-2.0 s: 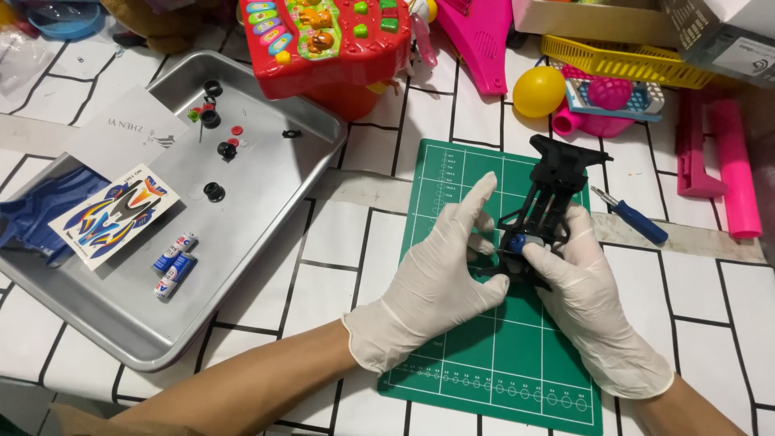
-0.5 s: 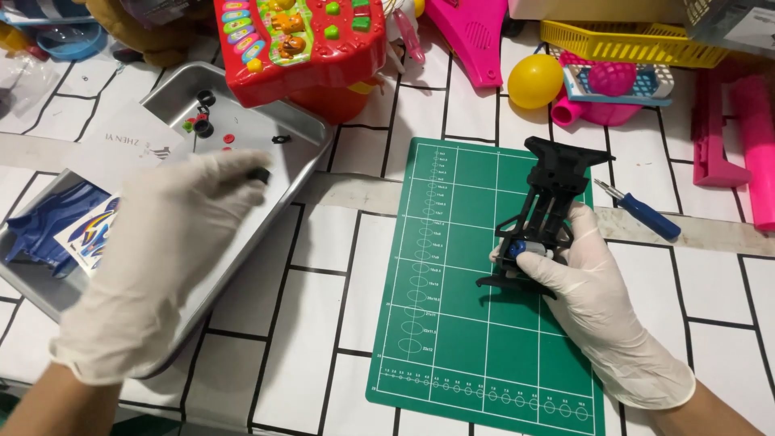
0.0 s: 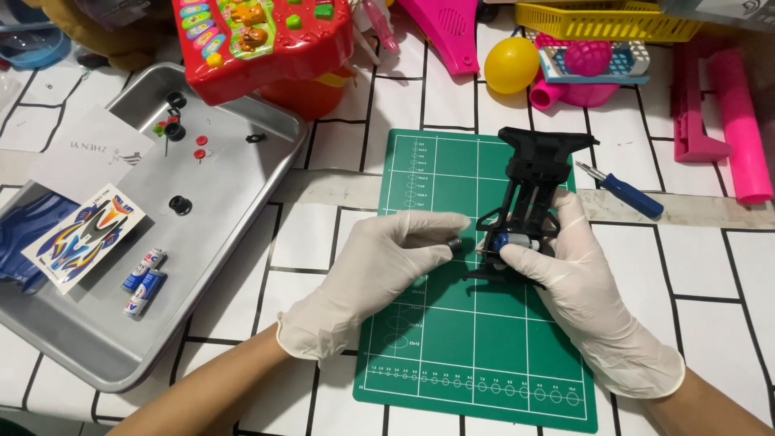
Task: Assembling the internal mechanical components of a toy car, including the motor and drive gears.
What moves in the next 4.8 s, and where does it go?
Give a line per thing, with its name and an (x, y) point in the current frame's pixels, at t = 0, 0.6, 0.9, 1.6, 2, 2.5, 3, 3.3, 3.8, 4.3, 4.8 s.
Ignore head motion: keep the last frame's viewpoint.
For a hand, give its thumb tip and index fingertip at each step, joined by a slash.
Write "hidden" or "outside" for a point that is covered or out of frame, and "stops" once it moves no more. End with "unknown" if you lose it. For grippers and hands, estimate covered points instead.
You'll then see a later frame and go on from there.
black toy car chassis with motor: (527, 206) (524, 206) (520, 209) (517, 212) (521, 209) (519, 210) (518, 212) (517, 212) stops
small black wheel: (455, 246) (452, 250) (456, 260) (462, 256) (455, 249) (456, 252) (456, 255) (455, 256) (453, 255) (456, 256) (459, 265)
left hand: (452, 256)/(464, 228) (458, 266)/(462, 241) (462, 281)/(457, 252) (460, 274)/(456, 249) (453, 267)/(455, 236) (456, 271)/(456, 243) (455, 274)/(455, 244) (454, 273)/(455, 245) (454, 270)/(457, 244) (455, 276)/(456, 245) (455, 280)/(456, 256)
right hand: (505, 245)/(526, 181) (500, 249)/(519, 185) (496, 251)/(510, 192) (488, 254)/(505, 200) (495, 251)/(510, 193) (492, 252)/(509, 190) (491, 255)/(506, 198) (491, 255)/(505, 194) (491, 255)/(506, 199) (491, 260)/(510, 197) (491, 262)/(507, 209)

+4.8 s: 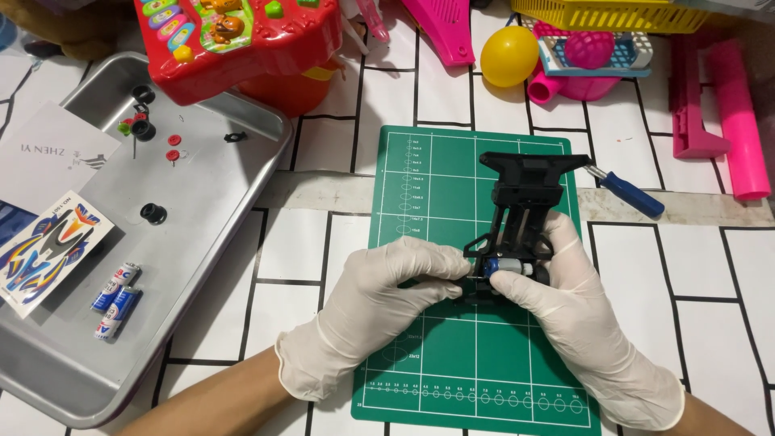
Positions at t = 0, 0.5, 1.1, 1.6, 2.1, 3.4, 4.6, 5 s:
black toy car chassis with motor: (521, 226) (516, 225) (516, 229) (521, 230) (523, 228) (516, 237) (511, 243) (512, 245)
left hand: (459, 296)/(460, 272) (456, 295)/(460, 279) (459, 302)/(460, 275) (462, 302)/(462, 273) (466, 300)/(464, 273) (463, 304)/(459, 282) (464, 307)/(458, 287) (464, 302)/(453, 289)
right hand: (495, 274)/(509, 216) (494, 272)/(500, 219) (493, 275)/(503, 218) (495, 279)/(509, 215) (497, 277)/(511, 214) (491, 286)/(505, 219) (490, 294)/(502, 227) (489, 294)/(501, 233)

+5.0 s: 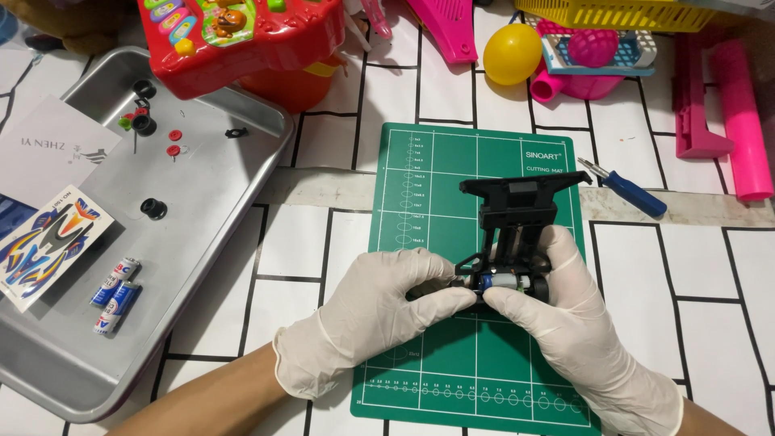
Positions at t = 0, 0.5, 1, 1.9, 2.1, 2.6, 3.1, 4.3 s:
left hand: (465, 300)/(454, 287) (468, 302)/(447, 293) (471, 308)/(445, 300) (467, 320)/(445, 286) (469, 319)/(444, 283) (471, 323)/(443, 284) (466, 329)/(443, 293) (458, 307)/(452, 284)

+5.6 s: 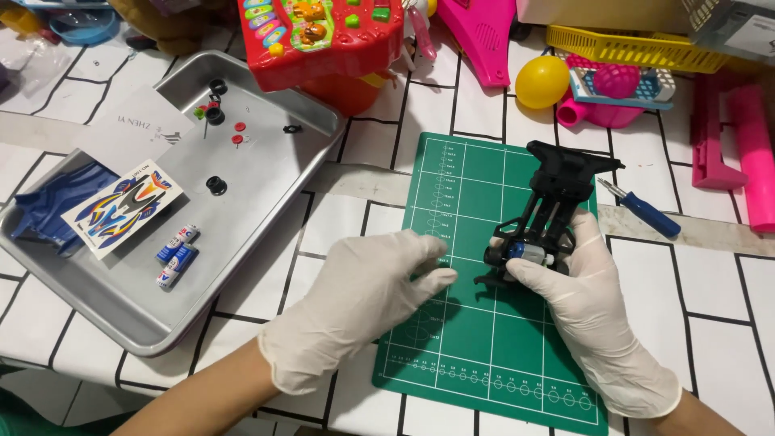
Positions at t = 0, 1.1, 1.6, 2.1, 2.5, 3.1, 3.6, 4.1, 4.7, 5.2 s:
black toy car chassis with motor: (545, 218) (554, 220) (561, 219) (560, 219) (551, 222) (552, 232) (552, 234) stops
small black wheel: (493, 256) (503, 254) (510, 258) (511, 253) hidden hidden hidden hidden hidden hidden
black rubber tire: hidden (222, 105) (479, 261) (510, 255) (501, 252) (500, 264) stops
left hand: (454, 278)/(437, 267) (216, 115)/(217, 90) (465, 277)/(488, 253) (497, 278)/(504, 240) (496, 282)/(499, 241) (492, 291)/(493, 253) stops
right hand: (510, 259)/(539, 197) (524, 256)/(540, 205) (519, 263)/(540, 208) (516, 265)/(546, 198) (507, 272)/(540, 202) (507, 280)/(539, 215) (504, 281)/(538, 216) (504, 284)/(538, 227) stops

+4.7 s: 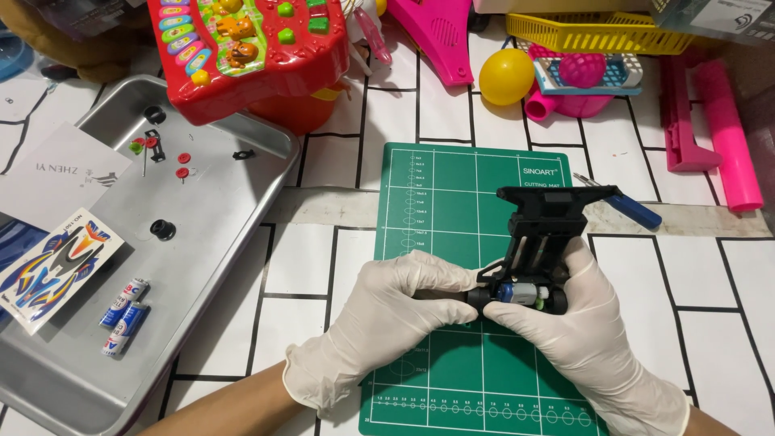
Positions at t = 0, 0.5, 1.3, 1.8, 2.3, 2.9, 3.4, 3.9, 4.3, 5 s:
right hand: (488, 306)/(519, 234) (489, 306)/(517, 238) (485, 303)/(514, 238) (487, 301)/(513, 237) (484, 304)/(510, 234) (486, 308)/(507, 241) (486, 312)/(512, 245) (487, 313)/(506, 251) stops

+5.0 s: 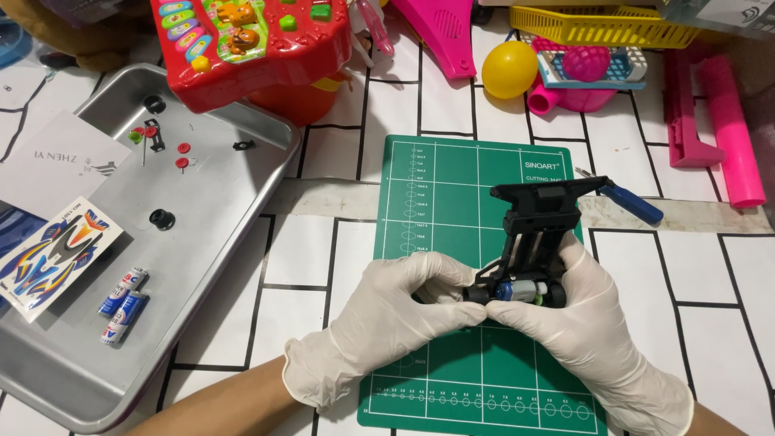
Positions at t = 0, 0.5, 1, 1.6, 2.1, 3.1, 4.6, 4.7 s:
left hand: (480, 320)/(474, 284) (482, 319)/(475, 284) (481, 317)/(476, 285) (478, 315)/(476, 284) (477, 320)/(463, 290) (479, 327)/(465, 299) stops

